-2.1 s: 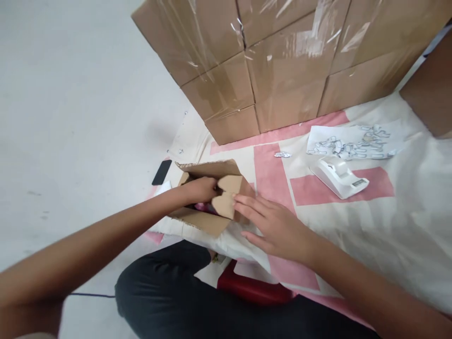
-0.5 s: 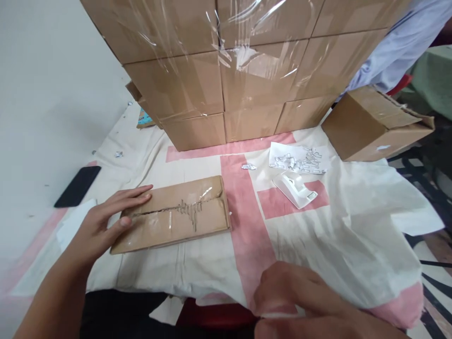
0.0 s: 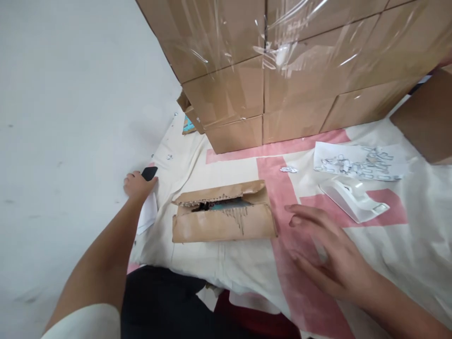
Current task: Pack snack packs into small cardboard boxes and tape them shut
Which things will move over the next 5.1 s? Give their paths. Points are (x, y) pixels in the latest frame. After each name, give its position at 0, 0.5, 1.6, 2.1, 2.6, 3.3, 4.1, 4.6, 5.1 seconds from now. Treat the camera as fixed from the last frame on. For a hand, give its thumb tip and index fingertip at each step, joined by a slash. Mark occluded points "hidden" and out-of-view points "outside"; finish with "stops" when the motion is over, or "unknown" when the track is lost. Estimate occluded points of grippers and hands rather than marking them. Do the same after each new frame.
strip of clear tape: hidden hidden hidden hidden hidden (385, 223) (390, 222) (312, 261) (269, 325)
left hand: (162, 177)/(146, 175) (155, 172)/(140, 175) (272, 249)/(279, 230) (379, 225)/(358, 172) (379, 225)/(359, 173) (382, 227)/(358, 174) (373, 218)/(362, 178) (315, 275)/(319, 250) (248, 327)/(266, 326)
right hand: (293, 252)/(287, 224) (279, 221)/(275, 197) (386, 195)/(386, 183) (369, 184)/(369, 184) (397, 204)/(403, 197) (394, 221)/(389, 230) (391, 221)/(402, 235) (321, 270)/(314, 266) outside/(270, 320)

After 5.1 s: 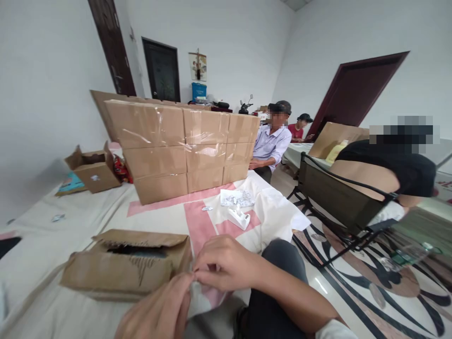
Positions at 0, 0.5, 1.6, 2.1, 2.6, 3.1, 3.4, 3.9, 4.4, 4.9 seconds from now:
small cardboard box with black scribble: (129, 264) (129, 264) (144, 260) (142, 264) (139, 265) (137, 265) (135, 265) (132, 273) (130, 277) (137, 269)
strip of clear tape: (192, 277) (167, 287) (75, 264) (83, 266) (76, 269) (75, 267) (76, 264) (75, 268) (79, 275) (40, 273)
left hand: (180, 295)/(190, 276) (140, 310)/(154, 295) (94, 269)/(99, 232) (80, 260)/(94, 235) (57, 267)/(83, 248) (50, 271)/(79, 251) (54, 266)/(81, 246) (54, 270)/(82, 248) (43, 290)/(80, 261) outside
right hand: (191, 281)/(193, 278) (172, 282)/(170, 247) (169, 260)/(169, 223) (170, 261)/(169, 223) (169, 257)/(169, 223) (169, 256)/(168, 224) (165, 255)/(161, 231) (76, 252)/(88, 264) (87, 253)/(91, 265) (91, 252)/(92, 263)

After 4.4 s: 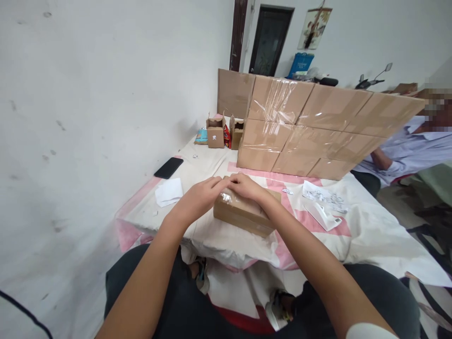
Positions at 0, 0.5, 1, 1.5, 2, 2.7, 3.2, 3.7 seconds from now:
small cardboard box with black scribble: (245, 210) (245, 208) (244, 210) (242, 212) (242, 210) (247, 201) stops
strip of clear tape: (225, 193) (218, 182) (223, 177) (229, 177) (228, 176) (237, 185) (240, 189) (239, 194)
left hand: (218, 191)/(232, 185) (208, 184)/(217, 176) (217, 177)/(225, 166) (226, 186)/(229, 191) (223, 195)/(219, 186) (246, 205)/(231, 184) (247, 205)/(231, 182) (247, 205)/(238, 189)
right hand: (226, 183)/(226, 191) (227, 184)/(226, 190) (222, 184)/(221, 188) (231, 176)/(228, 175) (232, 176)/(233, 165) (235, 181)/(235, 172) (242, 191)/(241, 182) (241, 192)/(243, 192)

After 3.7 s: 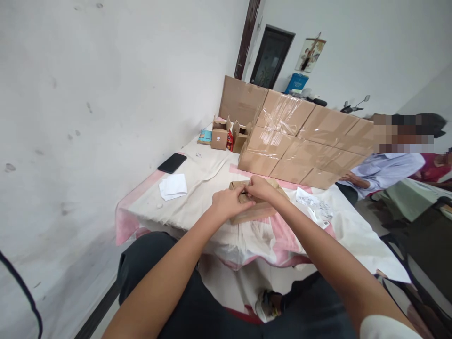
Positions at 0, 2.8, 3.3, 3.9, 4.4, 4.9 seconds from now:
right hand: (247, 191)/(249, 191) (321, 211)/(318, 213) (325, 209)/(323, 210) (283, 211)/(284, 211) (283, 206)/(281, 206) (283, 204)/(276, 195)

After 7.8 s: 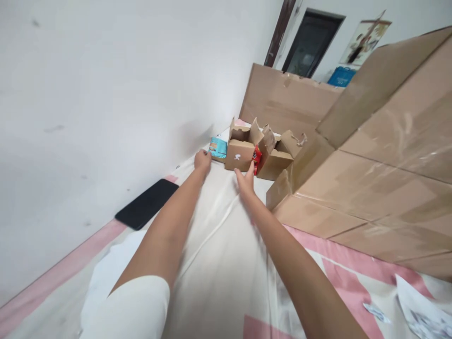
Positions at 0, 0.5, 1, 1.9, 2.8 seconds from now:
small cardboard box with torn flaps: (242, 151) (210, 159) outside outside outside
light blue snack pack: (218, 149) hidden hidden (308, 277) outside
left hand: (211, 152)/(210, 153) (177, 138)/(191, 143) unknown
right hand: (235, 169)/(250, 161) (220, 225)/(209, 195) unknown

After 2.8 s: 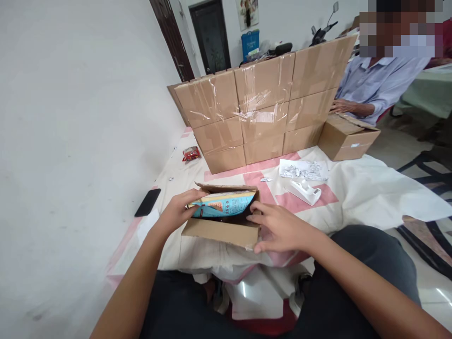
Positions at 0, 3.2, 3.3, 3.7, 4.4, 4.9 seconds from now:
small cardboard box with torn flaps: (223, 218) (221, 205) stops
right hand: (253, 257)/(247, 221) (314, 165)/(314, 182) (314, 168)/(315, 188) (304, 179)/(309, 191) (315, 192)/(329, 203) (318, 199)/(323, 207)

